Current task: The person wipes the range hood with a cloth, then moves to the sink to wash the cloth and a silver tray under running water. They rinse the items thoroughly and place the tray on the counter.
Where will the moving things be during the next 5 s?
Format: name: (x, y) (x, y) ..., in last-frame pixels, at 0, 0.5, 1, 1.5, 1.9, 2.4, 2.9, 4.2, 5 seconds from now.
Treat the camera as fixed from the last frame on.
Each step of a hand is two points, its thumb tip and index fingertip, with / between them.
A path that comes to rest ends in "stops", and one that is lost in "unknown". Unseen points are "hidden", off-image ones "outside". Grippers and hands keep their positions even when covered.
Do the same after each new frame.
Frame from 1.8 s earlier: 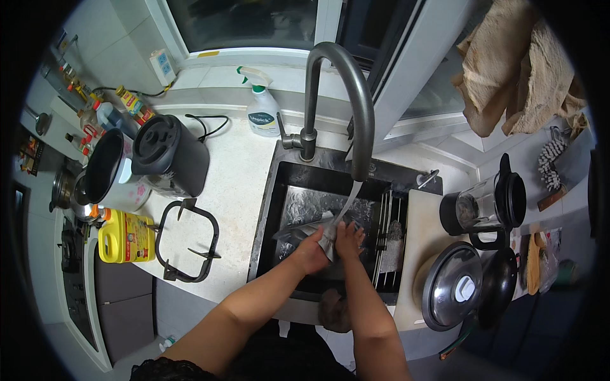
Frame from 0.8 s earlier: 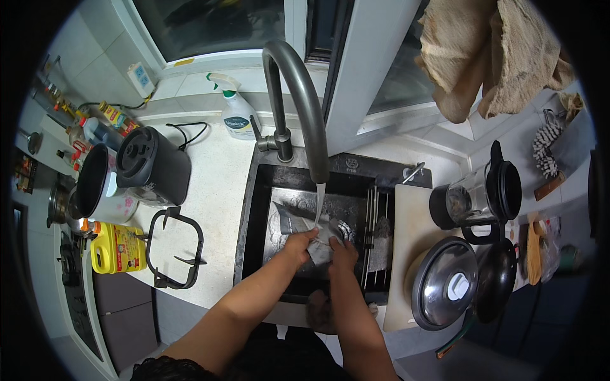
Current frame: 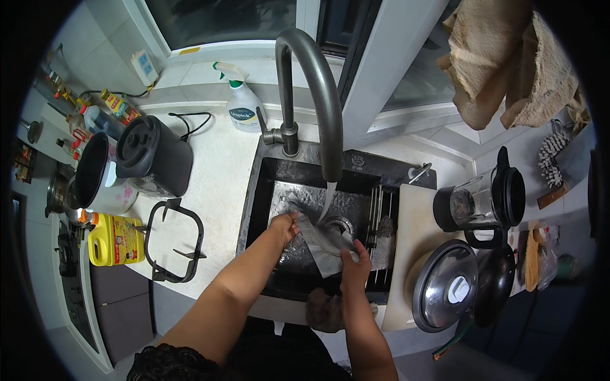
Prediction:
silver foil stove tray: (321, 241) (333, 240) (327, 245) (309, 236) (286, 227) (269, 226) (231, 211) (236, 204) (239, 203)
faucet lever handle: (263, 125) (263, 125) (263, 125) (263, 125) (263, 125) (287, 123) (270, 122) stops
left hand: (297, 210)/(297, 215) (321, 223)/(320, 225) (308, 217)/(314, 223) (303, 215)/(309, 214) (290, 216)/(294, 217) (258, 211)/(264, 210) (208, 227)/(216, 220) (235, 209)/(226, 189) (237, 213)/(229, 193)
right hand: (343, 250)/(355, 241) (348, 243)/(356, 237) (344, 243)/(350, 234) (324, 267)/(333, 254) (297, 228)/(296, 220) (268, 133)/(269, 120) (301, 195)/(315, 192) (235, 201)/(232, 182) (228, 192)/(239, 171)

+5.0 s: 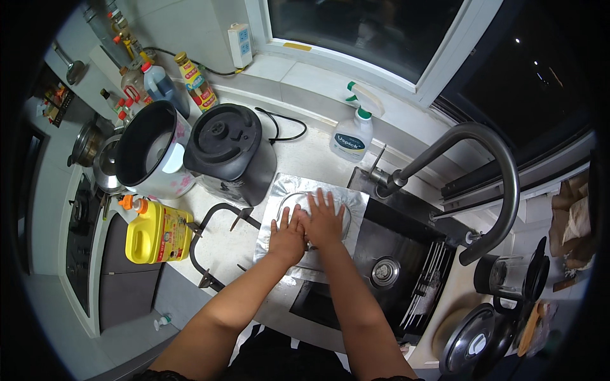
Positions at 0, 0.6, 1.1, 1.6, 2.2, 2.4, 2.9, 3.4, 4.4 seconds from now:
silver foil stove tray: (311, 227) (314, 232) (311, 235) (312, 237) (316, 239) (316, 241) (316, 240) (365, 269) (365, 276)
left hand: (307, 237)/(302, 214) (309, 239)/(305, 215) (306, 245)/(305, 222) (306, 244)/(306, 221) (306, 244)/(307, 221) (305, 243)/(307, 221) (308, 243)/(309, 221) (354, 232)/(339, 209) (381, 227)/(390, 204)
right hand: (302, 214)/(318, 194) (356, 197)/(363, 207) (355, 210)/(353, 205) (360, 205)/(355, 209) (353, 222)/(356, 221) (353, 225)/(354, 225) (356, 226)/(355, 228) (408, 243)/(399, 248) (383, 242)/(381, 242)

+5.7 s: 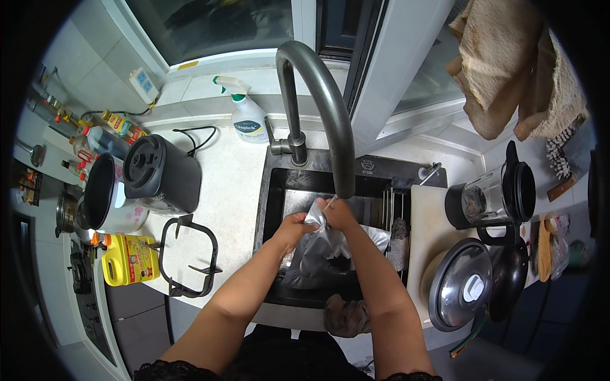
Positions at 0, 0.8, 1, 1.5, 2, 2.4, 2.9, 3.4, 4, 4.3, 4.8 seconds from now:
silver foil stove tray: (324, 245) (314, 209) (314, 207) (324, 209) (325, 211) (321, 227) (317, 234) (323, 232) (317, 221) (312, 222) (317, 214)
steel wool scourer: (399, 229) (399, 229) (399, 229) (399, 229) (399, 229) (399, 229) (396, 222) (395, 222) (329, 217) (326, 221) (305, 230)
left hand: (318, 225)/(320, 222) (303, 207)/(319, 211) (299, 202)/(320, 210) (299, 203)/(322, 204) (297, 202)/(317, 209) (306, 210)/(329, 210) (294, 209)/(324, 210) (301, 210)/(328, 211) (304, 212)/(330, 213) (296, 215)/(324, 216) (289, 215)/(315, 218)
right hand: (315, 205)/(321, 209) (299, 221)/(311, 207) (294, 233)/(307, 212) (297, 219)/(318, 200) (286, 231)/(306, 208) (330, 221)/(337, 210) (392, 222)/(395, 225) (393, 222)/(400, 218) (323, 229)/(334, 215) (320, 224)/(326, 218) (306, 237)/(310, 230)

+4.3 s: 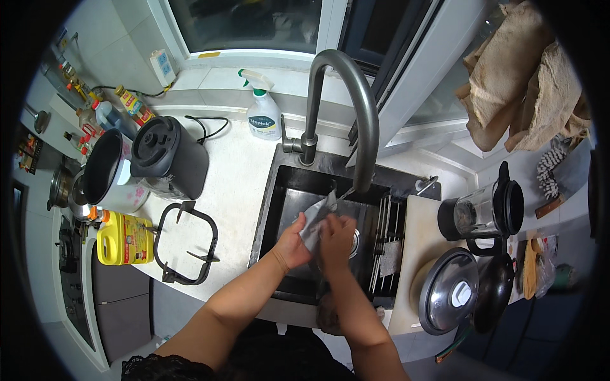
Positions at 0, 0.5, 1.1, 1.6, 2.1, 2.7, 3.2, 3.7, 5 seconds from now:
silver foil stove tray: (315, 219) (321, 213) (325, 212) (319, 215) (322, 232) (302, 220) (302, 237) (307, 218) (314, 233)
steel wool scourer: (329, 220) (312, 227) (316, 223) (327, 215) (340, 212) (319, 226) (322, 230) (323, 229) (339, 215)
left hand: (302, 211)/(327, 215) (295, 211)/(319, 215) (300, 206)/(330, 214) (299, 203)/(331, 214) (302, 208)/(328, 216) (292, 197)/(316, 205) (295, 193)/(325, 211) (300, 209)/(323, 214) (307, 205)/(324, 214)
right hand: (323, 223)/(329, 217) (309, 233)/(314, 227) (310, 231)/(314, 224) (318, 222)/(323, 215) (340, 210)/(343, 206) (309, 234)/(311, 222) (317, 232)/(322, 218) (311, 236)/(314, 225) (324, 221)/(329, 211)

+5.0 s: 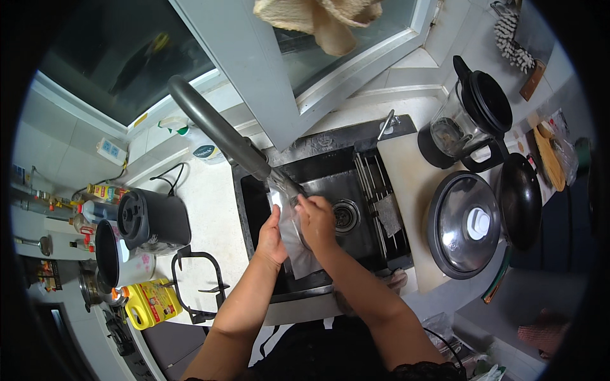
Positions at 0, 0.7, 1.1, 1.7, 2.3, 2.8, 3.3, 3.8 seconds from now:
silver foil stove tray: (293, 227) (287, 223) (288, 223) (285, 222) (283, 215) (284, 216) (286, 212) (290, 208)
steel wool scourer: (299, 201) (300, 211) (300, 216) (293, 214) hidden hidden hidden hidden
left hand: (273, 205)/(295, 205) (270, 212)/(291, 209) (262, 210)/(290, 204) (281, 213)/(290, 213) (268, 211)/(295, 205) (264, 211)/(295, 204) (247, 212)/(299, 203) (266, 211)/(296, 208)
right hand: (296, 212)/(296, 200) (289, 221)/(290, 211) (298, 223)/(299, 213) (298, 219)/(298, 210) (294, 229)/(290, 221) (292, 226)/(289, 216) (285, 226)/(283, 216) (291, 219)/(289, 210)

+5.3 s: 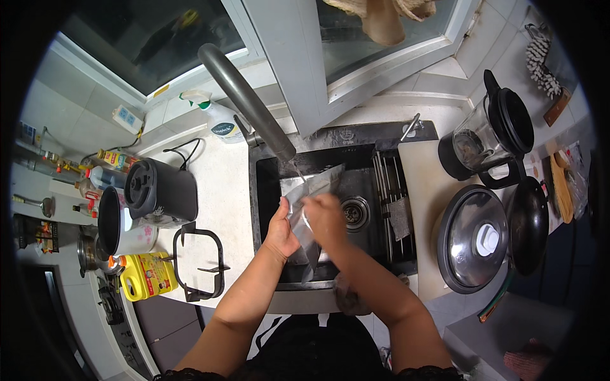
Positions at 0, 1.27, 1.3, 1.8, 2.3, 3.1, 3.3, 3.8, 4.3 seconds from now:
silver foil stove tray: (307, 217) (310, 234) (310, 235) (310, 230) (311, 229) (310, 231) (306, 224) (302, 212) (304, 213)
left hand: (283, 197)/(311, 198) (289, 195)/(315, 194) (296, 197)/(315, 196) (314, 212)/(317, 191) (313, 219)/(315, 195) (310, 220)/(316, 211) (294, 193)/(310, 194) (281, 187)/(306, 183) (284, 192)/(308, 188)
right hand: (306, 209)/(307, 204) (306, 196)/(303, 189) (309, 193)/(306, 186) (323, 187)/(323, 177) (311, 197)/(309, 186) (312, 194)/(308, 187) (313, 197)/(311, 189) (313, 197)/(310, 188) (316, 191)/(316, 185)

